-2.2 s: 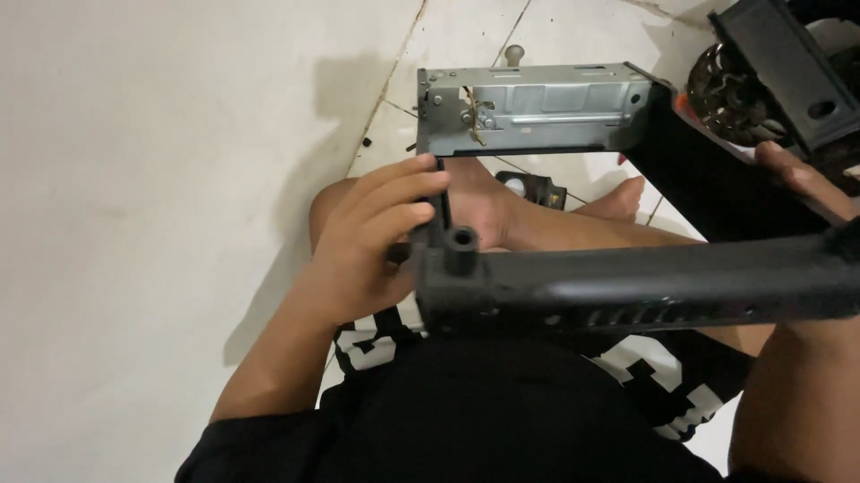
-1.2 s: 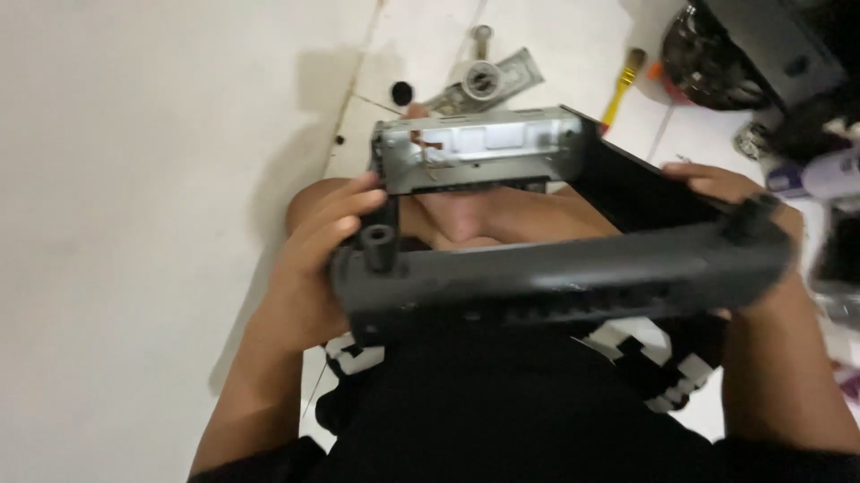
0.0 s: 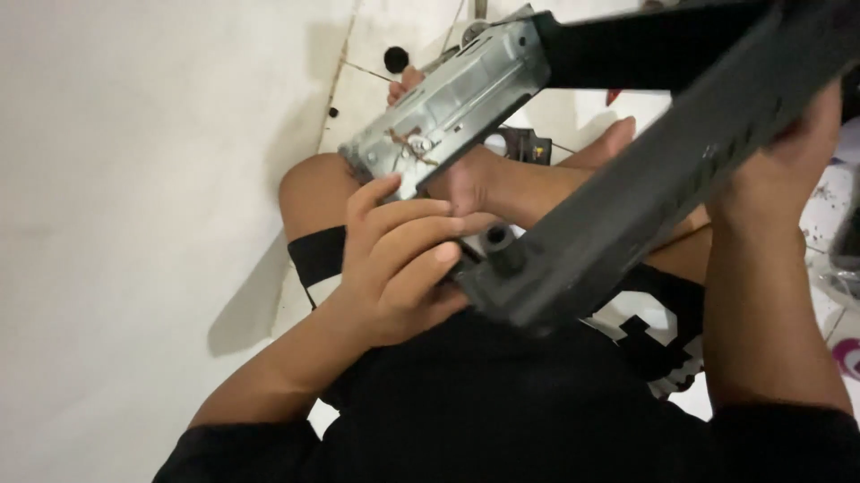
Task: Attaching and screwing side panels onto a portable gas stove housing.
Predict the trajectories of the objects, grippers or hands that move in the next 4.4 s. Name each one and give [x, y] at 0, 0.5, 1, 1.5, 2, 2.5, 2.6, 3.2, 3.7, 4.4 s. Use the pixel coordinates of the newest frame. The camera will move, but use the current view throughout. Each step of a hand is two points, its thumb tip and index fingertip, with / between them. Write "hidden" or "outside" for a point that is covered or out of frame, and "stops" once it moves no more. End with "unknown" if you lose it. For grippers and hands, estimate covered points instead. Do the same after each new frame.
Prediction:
black portable gas stove housing: [591, 161] [542, 109] [523, 100] [522, 102] [507, 102] [503, 102] [501, 101] [502, 87] [507, 77] [493, 61]
black-handled screwdriver: hidden hidden outside [671, 133] [662, 142] [662, 149] [660, 153] [639, 166] [629, 182] hidden
left hand: [489, 262]/[463, 245] [547, 232]/[507, 202] [555, 217]/[487, 165] [518, 235]/[506, 144] [508, 246]/[490, 144] [505, 248]/[505, 168] [509, 253]/[505, 182] [489, 255]/[514, 174] [481, 217]/[507, 136] [503, 201]/[496, 82]
right hand: [689, 128]/[697, 81] outside [667, 11]/outside [559, 236]/[615, 58] [560, 231]/[607, 65] [555, 239]/[610, 68] [555, 238]/[608, 69] [537, 243]/[592, 74] [525, 227]/[598, 69] [511, 201]/[560, 59]

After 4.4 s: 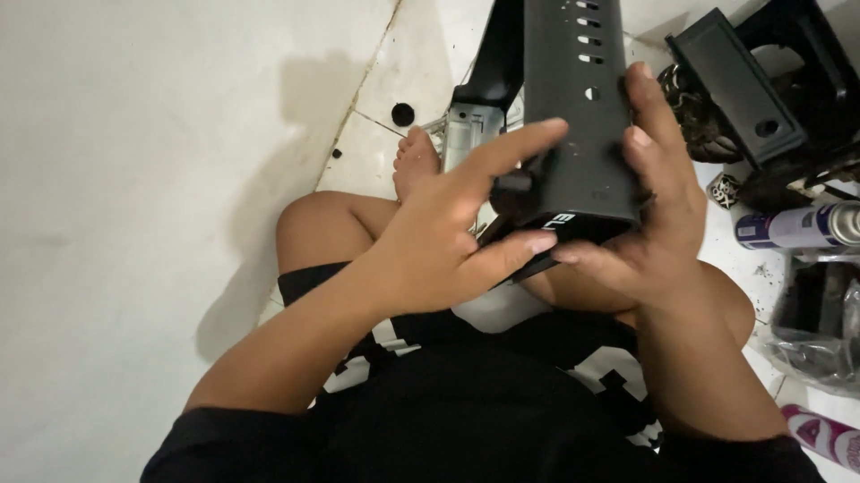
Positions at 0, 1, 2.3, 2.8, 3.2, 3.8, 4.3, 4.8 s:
black portable gas stove housing: [551, 127] [536, 126] [474, 130] [400, 130] [469, 185] [477, 199] [480, 196] [484, 200]
black-handled screwdriver: hidden [631, 196] [606, 99] [571, 144] hidden hidden hidden hidden
left hand: [544, 246]/[557, 145] [546, 241]/[509, 126] [434, 243]/[299, 90] [290, 161]/outside [333, 142]/[320, 99] [360, 171]/[339, 126] [394, 231]/[370, 171] [412, 209]/[370, 159]
right hand: [544, 247]/[612, 134] [596, 255]/[613, 142] [598, 83]/[594, 46] [554, 132]/[527, 88] [583, 164]/[551, 168] [580, 176]/[555, 180] [571, 169]/[555, 171] [573, 167]/[550, 171]

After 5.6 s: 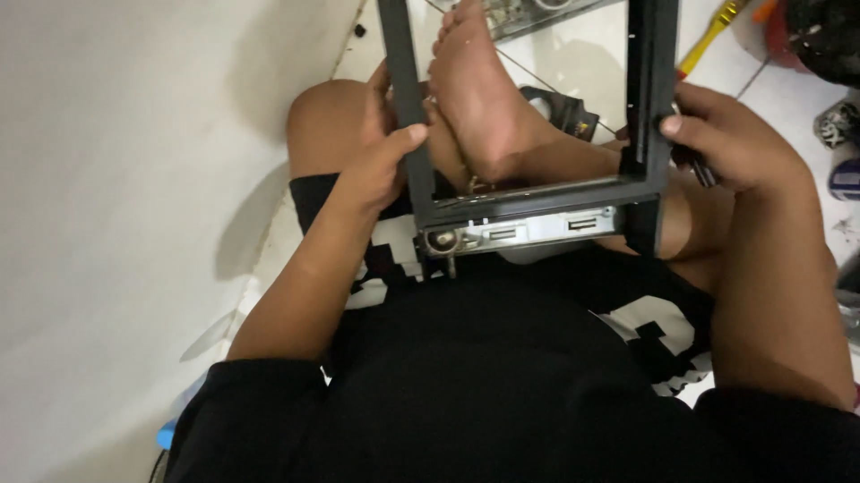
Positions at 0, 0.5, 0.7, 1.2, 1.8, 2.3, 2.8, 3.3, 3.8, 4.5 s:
black portable gas stove housing: [531, 107] [527, 120] [532, 118] [575, 116] [612, 71] [582, 23] [516, 63] [510, 104] [520, 116] [543, 116]
black-handled screwdriver: [696, 161] [673, 108] [677, 112] hidden hidden hidden [547, 240] [544, 238] [571, 209] [744, 115]
left hand: [425, 135]/[402, 59] [411, 129]/[401, 85] [416, 119]/[402, 74] [458, 110]/[443, 54] [549, 61]/[483, 1] [550, 63]/[481, 15] [483, 140]/[436, 105] [447, 200]/[406, 153] [508, 209]/[514, 149] [570, 140]/[636, 102]
right hand: [666, 127]/[645, 113] [705, 102]/[657, 110] [708, 105]/[655, 110] [735, 85]/[676, 82] outside [607, 240]/[649, 160] [566, 261]/[543, 190] [574, 260]/[531, 211] [588, 243]/[543, 201] [677, 181]/[670, 101]

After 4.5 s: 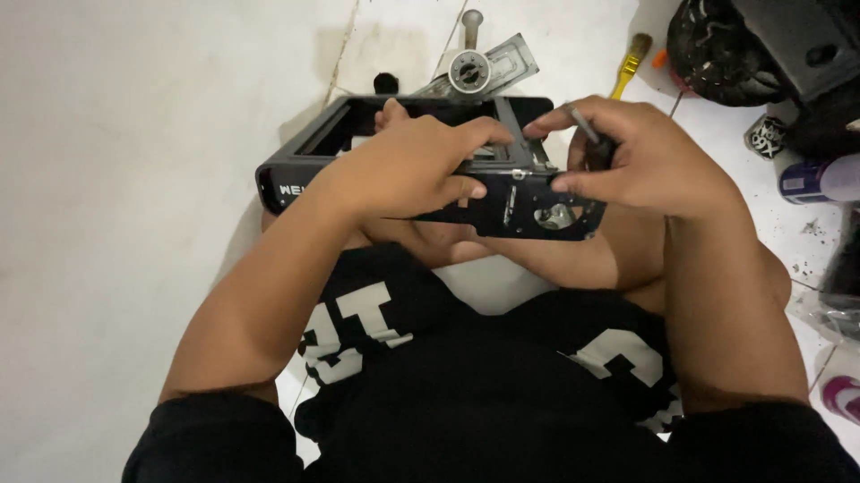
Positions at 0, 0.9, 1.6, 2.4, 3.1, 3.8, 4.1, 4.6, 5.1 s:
black portable gas stove housing: [437, 172] [448, 165] [447, 170] [450, 168] [446, 155] [455, 141] [456, 143] [451, 145] [447, 159]
black-handled screwdriver: [593, 137] [610, 136] [616, 132] [614, 127] [769, 67] hidden hidden hidden [641, 133]
small dark screw: hidden hidden hidden hidden hidden hidden hidden [720, 174] [581, 133]
left hand: [464, 185]/[506, 145] [486, 223]/[507, 156] [485, 226]/[512, 147] [472, 223]/[510, 147] [466, 196]/[506, 126] [468, 183]/[501, 98] [475, 186]/[504, 104] [478, 186]/[504, 99] [480, 189]/[505, 117]
right hand: [563, 199]/[534, 138] [567, 172]/[583, 154] [572, 166]/[589, 152] [572, 161]/[585, 144] [737, 109]/[718, 93] [702, 216]/[710, 202] [697, 209]/[705, 202] [729, 186]/[736, 180] [600, 144]/[604, 129]

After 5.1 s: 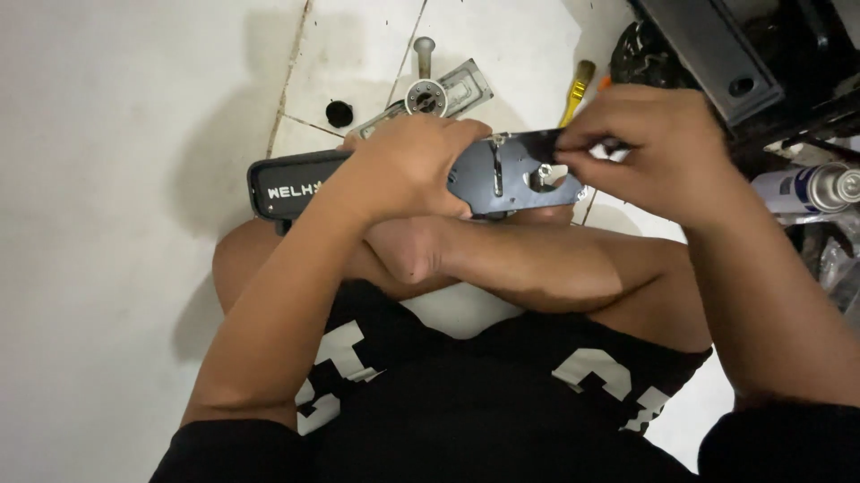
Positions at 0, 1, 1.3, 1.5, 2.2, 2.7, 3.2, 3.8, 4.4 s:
black portable gas stove housing: [423, 177] [413, 183] [414, 183] [414, 183] [415, 184] [413, 185] [404, 190] stops
black-handled screwdriver: [611, 146] [536, 142] [536, 143] [539, 146] [536, 152] [555, 138] [565, 134] [556, 155] [553, 155]
small dark screw: [554, 148] [500, 139] [498, 138] [498, 136] [499, 140] [520, 129] [520, 123] [509, 145] [505, 146]
left hand: [458, 206]/[478, 133] [454, 204]/[478, 144] [457, 205]/[475, 145] [457, 206]/[474, 147] [454, 207]/[474, 150] [453, 208]/[480, 145] [454, 219]/[482, 153] [447, 217]/[483, 148] [451, 217]/[484, 141]
right hand: [573, 158]/[576, 144] [524, 152]/[511, 139] [520, 150]/[508, 139] [522, 152]/[510, 142] [521, 156]/[513, 148] [524, 135]/[524, 132] [528, 125]/[531, 125] [517, 148]/[522, 145] [515, 148]/[520, 148]

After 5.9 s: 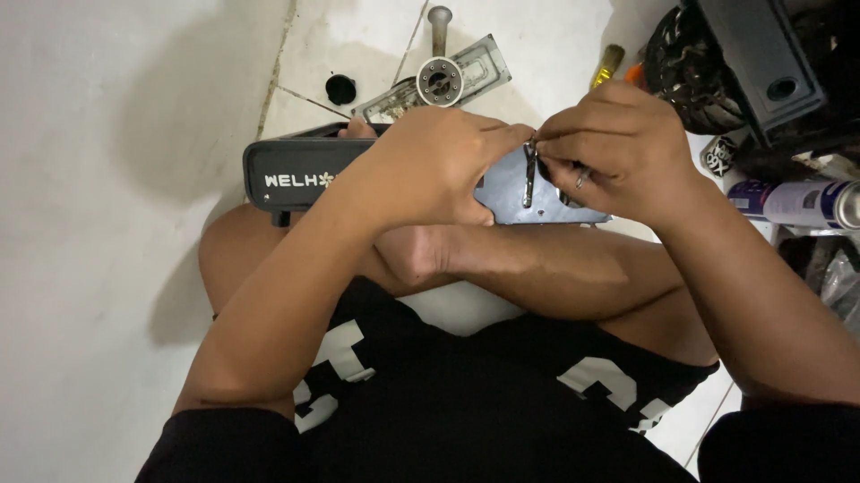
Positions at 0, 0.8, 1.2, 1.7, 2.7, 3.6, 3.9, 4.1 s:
black-handled screwdriver: [582, 176] [582, 172] [586, 173] [586, 171] [585, 174] [653, 154] [644, 162] [614, 187]
small dark screw: [535, 141] [535, 139] [534, 142] [534, 141] [533, 142] [589, 135] [579, 143] [548, 167]
left hand: [478, 204]/[528, 129] [479, 211]/[527, 129] [478, 214]/[527, 131] [478, 212]/[526, 130] [475, 213]/[522, 131] [477, 242]/[523, 155] stops
right hand: [550, 149]/[546, 150] [547, 152]/[546, 153] [549, 154]/[545, 151] [545, 153]/[547, 149] [552, 152]/[545, 150] [589, 145]/[611, 136] [585, 149]/[601, 139] [559, 170]/[573, 153]

